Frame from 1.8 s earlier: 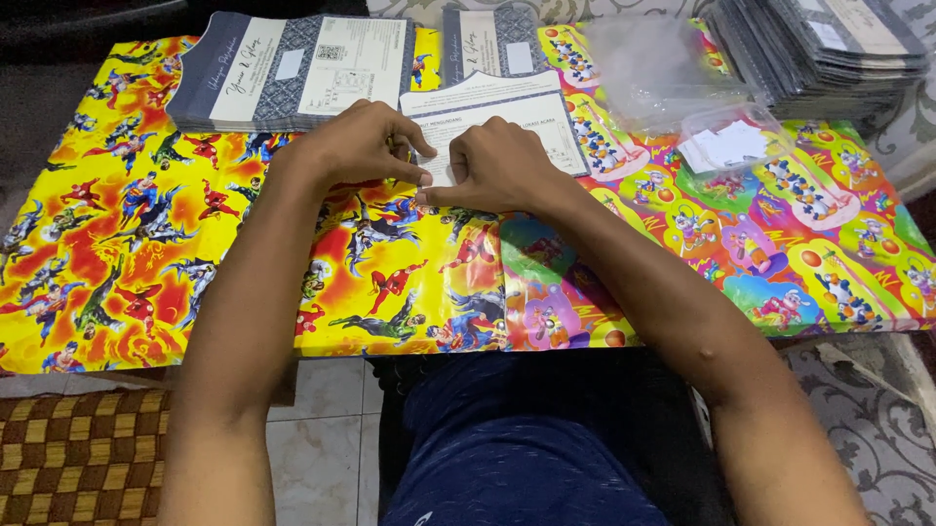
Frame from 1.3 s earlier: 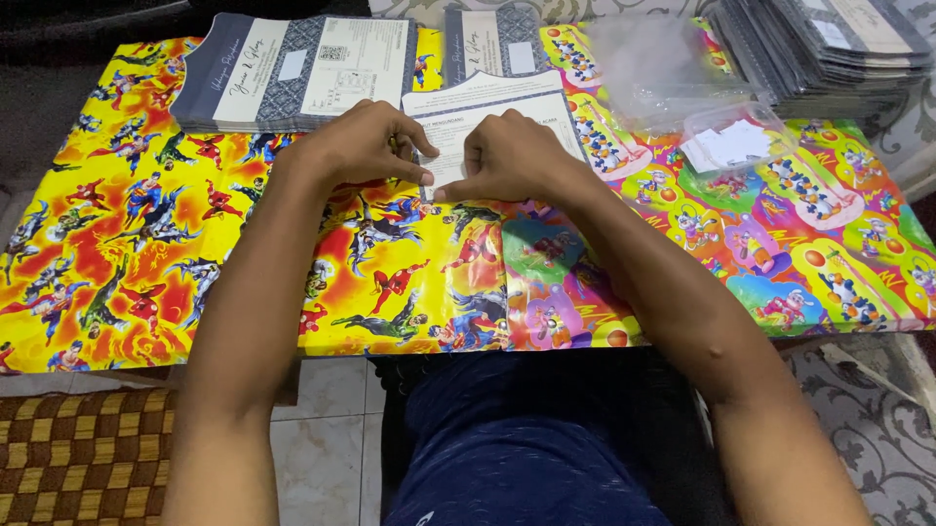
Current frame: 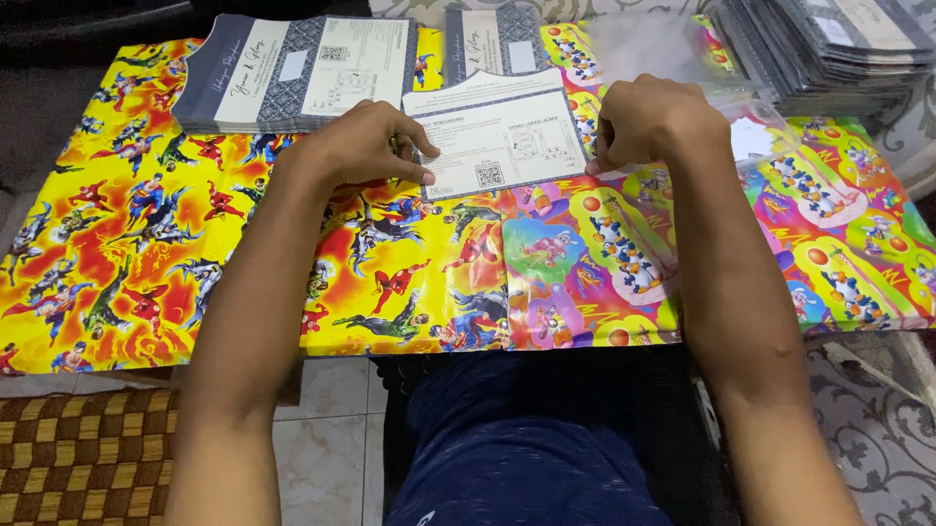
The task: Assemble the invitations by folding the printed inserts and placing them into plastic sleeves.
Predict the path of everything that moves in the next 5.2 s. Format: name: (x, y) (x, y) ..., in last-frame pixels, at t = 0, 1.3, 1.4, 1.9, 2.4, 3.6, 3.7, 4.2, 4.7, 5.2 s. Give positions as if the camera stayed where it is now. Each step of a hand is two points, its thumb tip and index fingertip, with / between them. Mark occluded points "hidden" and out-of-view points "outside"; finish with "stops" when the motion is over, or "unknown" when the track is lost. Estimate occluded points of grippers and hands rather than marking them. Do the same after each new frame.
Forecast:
navy and cream invitation card: (494, 139) (496, 139) (495, 139) (497, 139) (495, 140) (495, 139) (495, 139) (495, 139) (500, 144) (515, 176)
left hand: (429, 180)/(433, 158) (418, 180)/(431, 162) (418, 180)/(431, 161) (420, 181)/(433, 161) (421, 180)/(434, 160) (429, 180)/(433, 160) (430, 184)/(436, 151) (426, 185)/(427, 78) (431, 187)/(437, 118) (438, 203)/(442, 155)
right hand: (605, 170)/(619, 162) (431, 193)/(467, 185) (428, 194)/(466, 185) (429, 194)/(464, 192) (444, 193)/(473, 192) (589, 176)/(633, 159) (589, 177)/(634, 158) (574, 148)/(628, 154) (542, 108)/(556, 93) (514, 138)/(522, 136)

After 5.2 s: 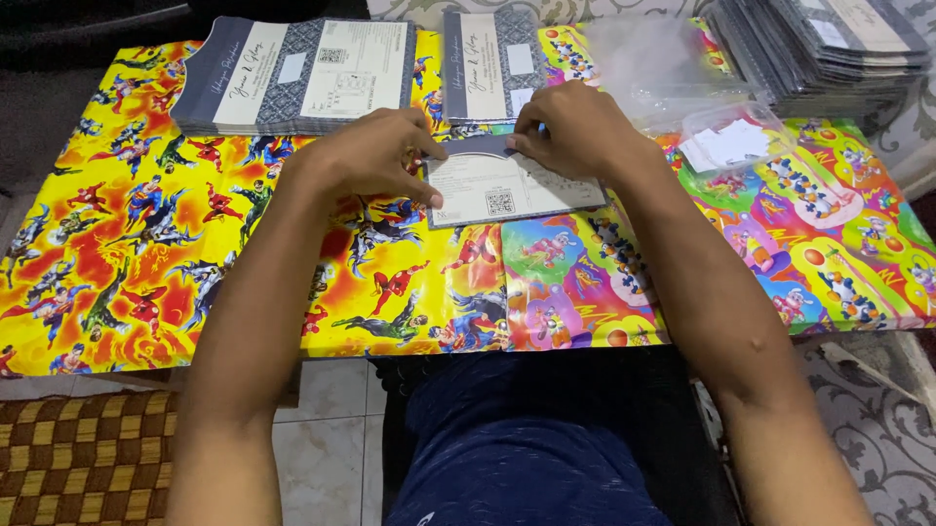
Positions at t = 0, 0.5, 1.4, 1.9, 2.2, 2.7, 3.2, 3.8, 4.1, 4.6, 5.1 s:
left hand: (438, 204)/(442, 156) (423, 171)/(419, 170) (412, 166)/(421, 158) (392, 164)/(420, 165) (398, 165)/(415, 164) (444, 215)/(400, 176) (443, 215)/(405, 174) (445, 215)/(410, 176) (445, 214)/(411, 182) (444, 211)/(411, 176) (443, 213)/(427, 160)
right hand: (513, 138)/(521, 137) (487, 148)/(451, 129) (442, 150)/(425, 145) (417, 144)/(444, 150) (412, 139)/(448, 144) (415, 141)/(460, 132) (515, 139)/(560, 109) (574, 132)/(626, 98) (576, 129)/(623, 87) (431, 130)/(471, 123) (420, 136)/(454, 132)

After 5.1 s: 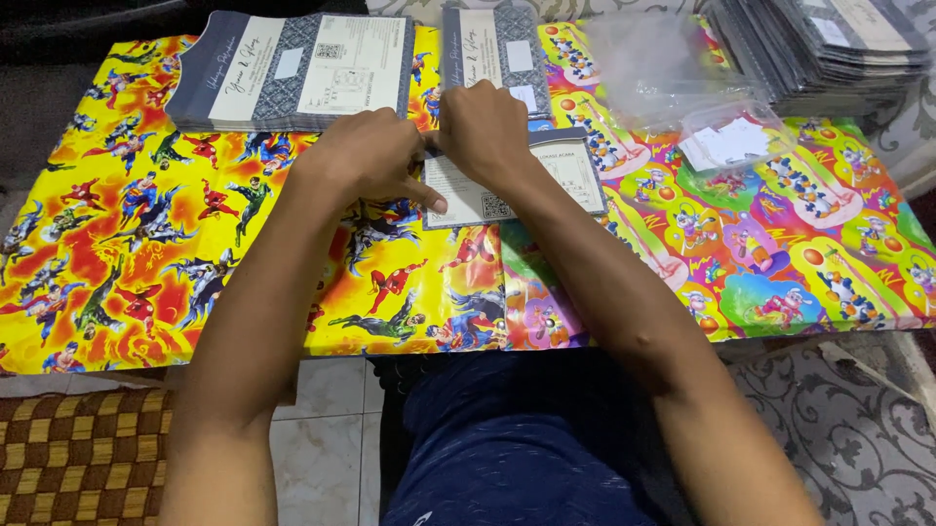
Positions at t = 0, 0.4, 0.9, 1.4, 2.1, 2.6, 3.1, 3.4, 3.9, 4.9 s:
left hand: (444, 210)/(427, 156) (443, 209)/(415, 163) (444, 209)/(417, 165) (445, 210)/(409, 175) (444, 212)/(409, 174) (446, 212)/(408, 176) (446, 211)/(413, 174) (447, 210)/(406, 181) (444, 210)/(419, 163) (444, 210)/(409, 179)
right hand: (420, 132)/(454, 128) (419, 135)/(459, 133) (423, 135)/(461, 138) (464, 137)/(512, 111) (547, 131)/(605, 97) (569, 133)/(627, 108) (527, 113)/(582, 115) (436, 120)/(483, 127) (425, 131)/(462, 127) (429, 138)/(475, 129)

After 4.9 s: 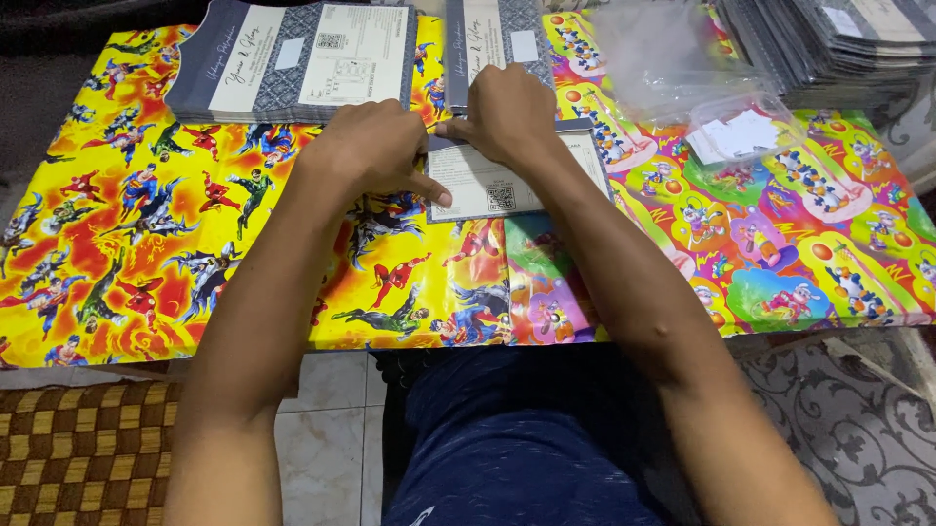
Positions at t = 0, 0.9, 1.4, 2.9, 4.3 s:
navy and cream invitation card: (516, 171) (517, 171) (519, 171) (506, 152) (470, 145)
left hand: (447, 201)/(412, 169) (450, 204)/(411, 169) (458, 182)/(399, 175) (446, 85)/(424, 93) (440, 131)/(442, 93)
right hand: (432, 128)/(478, 119) (550, 124)/(609, 89) (559, 126)/(602, 117) (549, 117)/(563, 111) (550, 113)/(548, 113)

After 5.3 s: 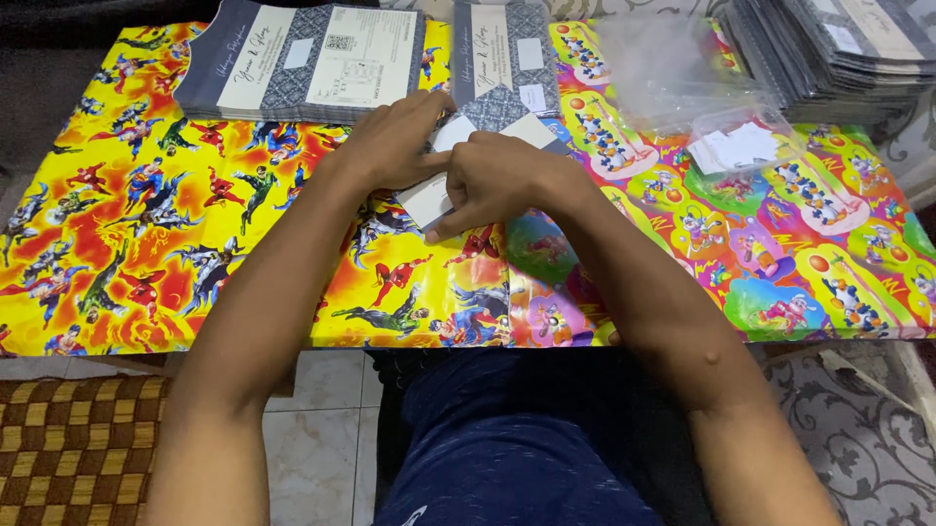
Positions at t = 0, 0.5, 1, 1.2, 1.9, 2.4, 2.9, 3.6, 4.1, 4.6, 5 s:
navy and cream invitation card: (475, 162) (479, 164) (478, 164) (479, 164) (479, 164) (495, 181) (517, 197) (518, 198) (522, 196) stops
left hand: (457, 158)/(451, 115) (457, 151)/(456, 114) (467, 153)/(457, 117) (466, 153)/(456, 118) (468, 155)/(454, 122) (486, 175)/(471, 129) (506, 160)/(490, 129) (483, 136)/(472, 107) (437, 196)/(388, 199) stops
right hand: (430, 236)/(475, 224) (432, 239)/(468, 217) (468, 216)/(500, 208) (486, 204)/(521, 198) (570, 149)/(624, 152) (561, 123)/(615, 133) (555, 111)/(591, 115) (542, 171)/(576, 147) (473, 138)/(514, 136) (417, 175)/(459, 162) (422, 176)/(467, 156)

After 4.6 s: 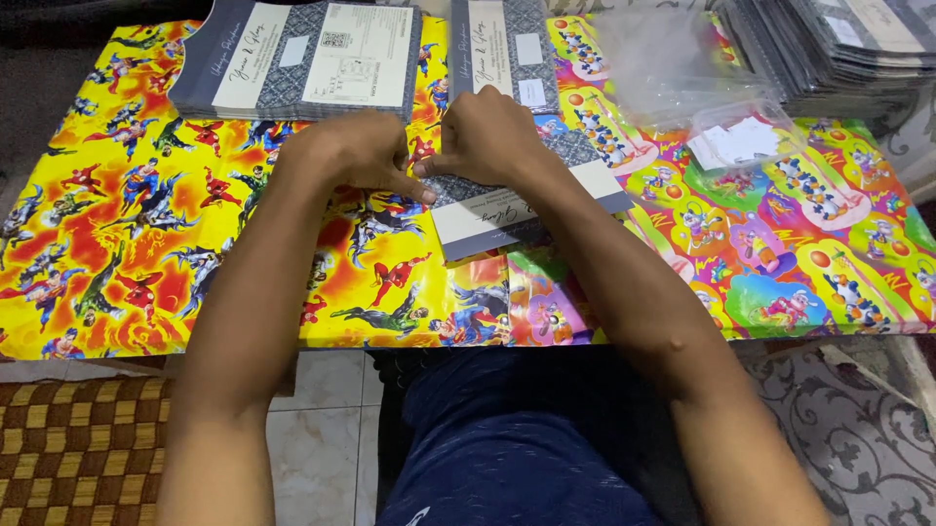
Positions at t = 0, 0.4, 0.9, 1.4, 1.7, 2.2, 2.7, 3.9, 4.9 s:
navy and cream invitation card: (524, 194) (524, 192) (526, 193) (526, 192) (526, 192) (523, 192) (530, 195) (355, 110) (354, 117)
left hand: (430, 200)/(390, 192) (432, 200)/(388, 193) (432, 203)/(396, 189) (431, 202)/(401, 189) (431, 201)/(398, 190) (430, 196)/(389, 193) (537, 212)/(513, 130) (327, 95)/(300, 65) (381, 64)/(351, 32)
right hand: (414, 173)/(456, 159) (419, 173)/(464, 152) (457, 164)/(498, 143) (538, 149)/(585, 116) (567, 142)/(620, 111) (576, 138)/(608, 126) (607, 99)/(610, 124) (640, 51)/(637, 49) outside/(697, 2)

